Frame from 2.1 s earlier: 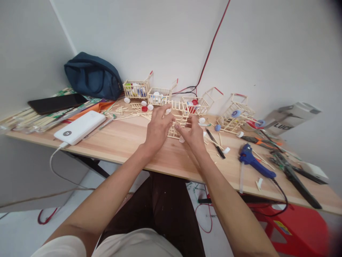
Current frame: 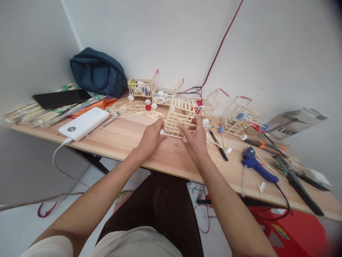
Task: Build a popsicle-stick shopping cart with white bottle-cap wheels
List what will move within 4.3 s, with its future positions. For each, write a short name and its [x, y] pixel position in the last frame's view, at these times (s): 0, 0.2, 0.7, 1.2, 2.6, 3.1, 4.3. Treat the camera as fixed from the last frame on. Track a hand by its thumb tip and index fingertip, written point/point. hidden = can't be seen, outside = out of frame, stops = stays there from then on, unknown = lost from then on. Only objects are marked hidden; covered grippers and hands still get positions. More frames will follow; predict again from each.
left hand: [165, 136]/[165, 131] [166, 137]/[164, 132] [172, 126]/[167, 120] [174, 122]/[169, 117] [173, 119]/[176, 121] stops

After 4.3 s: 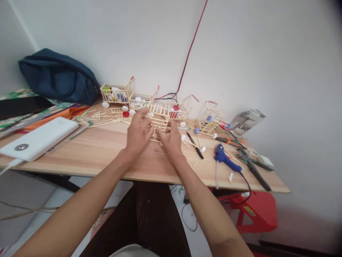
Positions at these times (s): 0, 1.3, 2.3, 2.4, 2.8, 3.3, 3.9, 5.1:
left hand: [150, 126]/[152, 128] [150, 126]/[152, 128] [150, 127]/[152, 128] [150, 127]/[152, 128] [150, 127]/[152, 127] [151, 128]/[153, 119] [151, 130]/[143, 116] [151, 130]/[145, 122]

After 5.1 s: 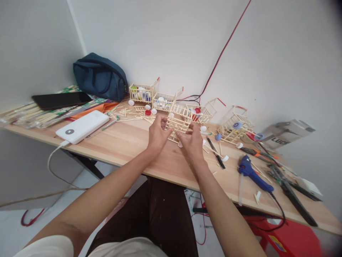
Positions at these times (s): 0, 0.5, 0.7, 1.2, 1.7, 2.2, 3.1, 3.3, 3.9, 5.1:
left hand: [172, 129]/[168, 122] [161, 124]/[161, 115] [158, 119]/[163, 110] [165, 120]/[170, 111] [170, 115]/[169, 112] [168, 118]/[168, 114] [169, 116]/[167, 114] [170, 116]/[168, 114] [169, 115]/[169, 113] [158, 112]/[160, 104]

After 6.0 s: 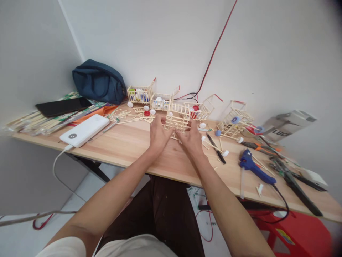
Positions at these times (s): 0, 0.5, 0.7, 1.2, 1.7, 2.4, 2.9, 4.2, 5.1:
stick axle with two white bottle caps: [215, 146] [215, 146] [215, 146] [215, 146] [215, 146] [215, 146] [215, 146] [213, 145] [182, 124]
left hand: [172, 128]/[166, 121] [171, 128]/[167, 124] [171, 128]/[166, 125] [170, 128]/[167, 125] [170, 128]/[167, 124] [161, 125]/[162, 122] [162, 124]/[165, 119] [174, 148]/[175, 150] [166, 125]/[166, 117]
right hand: [175, 130]/[185, 121] [175, 130]/[184, 121] [176, 130]/[185, 120] [177, 131]/[185, 121] [213, 139]/[216, 131] [199, 146]/[201, 136] [188, 127]/[186, 122] [222, 151]/[220, 152] [191, 127]/[189, 128]

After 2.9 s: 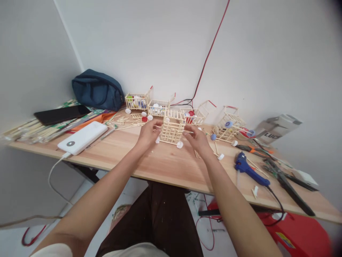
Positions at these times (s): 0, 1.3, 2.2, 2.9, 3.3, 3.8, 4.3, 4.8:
stick axle with two white bottle caps: [214, 151] [208, 149] [178, 130] stops
left hand: [160, 130]/[163, 125] [171, 153]/[173, 155] [163, 131]/[162, 124] [164, 132]/[162, 119] [165, 130]/[163, 119] [166, 130]/[163, 119] [166, 130]/[166, 123] [166, 131]/[168, 127]
right hand: [185, 132]/[183, 128] [218, 155]/[216, 156] [187, 132]/[185, 134] [187, 133]/[184, 133] [187, 133]/[184, 133] [186, 132]/[184, 133] [187, 134]/[184, 134] [185, 135]/[182, 135]

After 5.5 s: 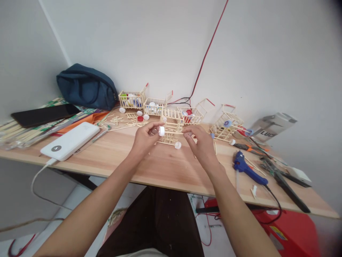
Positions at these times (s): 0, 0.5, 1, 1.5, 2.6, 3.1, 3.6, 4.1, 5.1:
stick axle with two white bottle caps: [175, 133] [171, 142] [176, 155] [185, 162] [178, 164] [179, 162] [184, 162] stops
left hand: [161, 134]/[163, 125] [162, 148]/[159, 136] [170, 156]/[169, 145] [178, 165]/[181, 167] [176, 166]/[177, 167] [176, 164]/[175, 169] [179, 163]/[182, 161] [169, 164]/[170, 153] [171, 162]/[171, 153]
right hand: [186, 135]/[182, 133] [184, 141]/[184, 129] [190, 153]/[189, 142] [196, 166]/[193, 155] [189, 171]/[186, 156] [190, 168]/[189, 152] [190, 164]/[187, 163] [191, 161]/[189, 161] [188, 163]/[185, 162]

